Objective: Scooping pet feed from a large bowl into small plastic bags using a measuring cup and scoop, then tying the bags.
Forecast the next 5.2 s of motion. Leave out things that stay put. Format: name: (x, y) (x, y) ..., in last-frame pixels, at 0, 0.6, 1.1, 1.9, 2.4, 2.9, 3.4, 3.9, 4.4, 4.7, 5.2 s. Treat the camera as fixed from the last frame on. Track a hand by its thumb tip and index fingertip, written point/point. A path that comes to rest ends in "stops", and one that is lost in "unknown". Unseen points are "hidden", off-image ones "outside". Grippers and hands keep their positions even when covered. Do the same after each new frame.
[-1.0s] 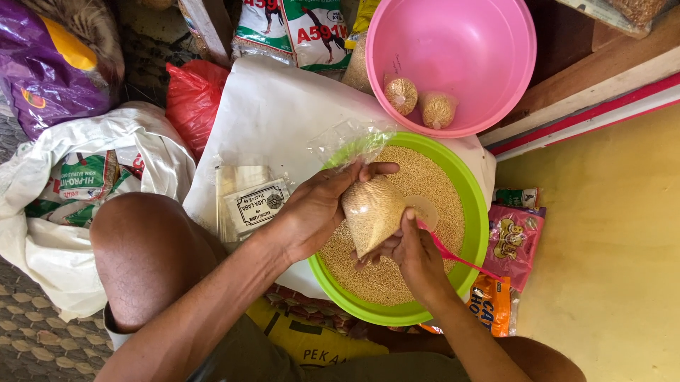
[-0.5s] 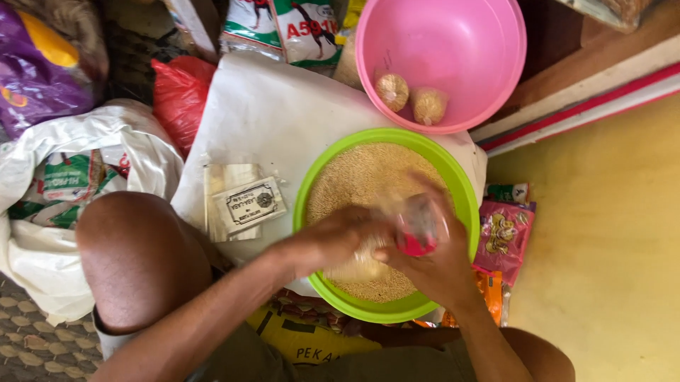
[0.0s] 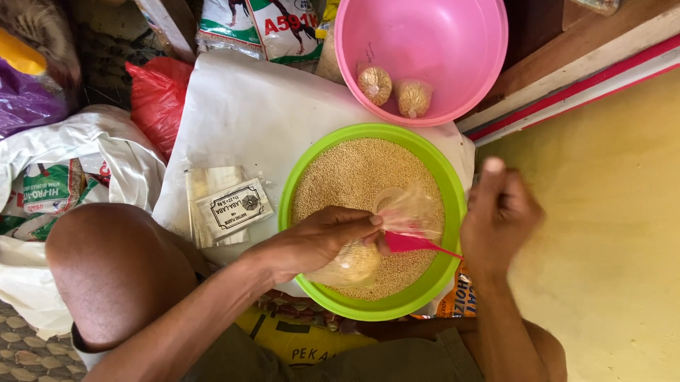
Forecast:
small clear plastic bag of grain feed: (348, 260) (357, 255) (361, 239) (358, 221) (358, 225) (352, 240) (354, 241) (355, 241) (362, 242) (367, 241) (396, 209)
left hand: (379, 218)/(378, 250) (376, 235)/(384, 253) (372, 221)/(378, 235) (360, 227)/(366, 226) (362, 232)/(363, 236) (357, 227)/(360, 228) (363, 232)/(365, 232) (363, 233)/(370, 227) (367, 236)/(372, 232) (374, 236)/(382, 229) (368, 231)/(366, 221)
right hand: (496, 163)/(474, 197) (392, 215)/(410, 241) (410, 193)/(402, 221) (374, 239)/(367, 209) (376, 234)/(378, 228) (374, 237)/(364, 231) (372, 236)/(369, 226) (371, 238)/(368, 235) (366, 250)/(375, 207) (358, 257)/(360, 206) (402, 203)/(412, 196)

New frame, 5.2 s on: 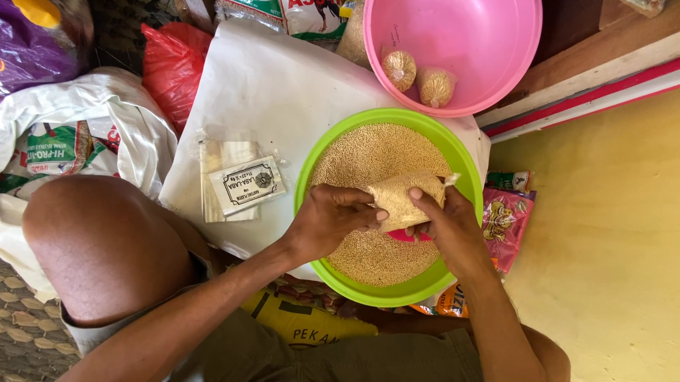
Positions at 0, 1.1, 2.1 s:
small clear plastic bag of grain feed: (408, 199) (413, 211) (439, 44)
left hand: (379, 220)/(376, 209) (369, 198)/(377, 201) (379, 235)/(385, 223)
right hand: (415, 194)/(423, 188) (420, 192)/(432, 208) (431, 58)/(459, 31)

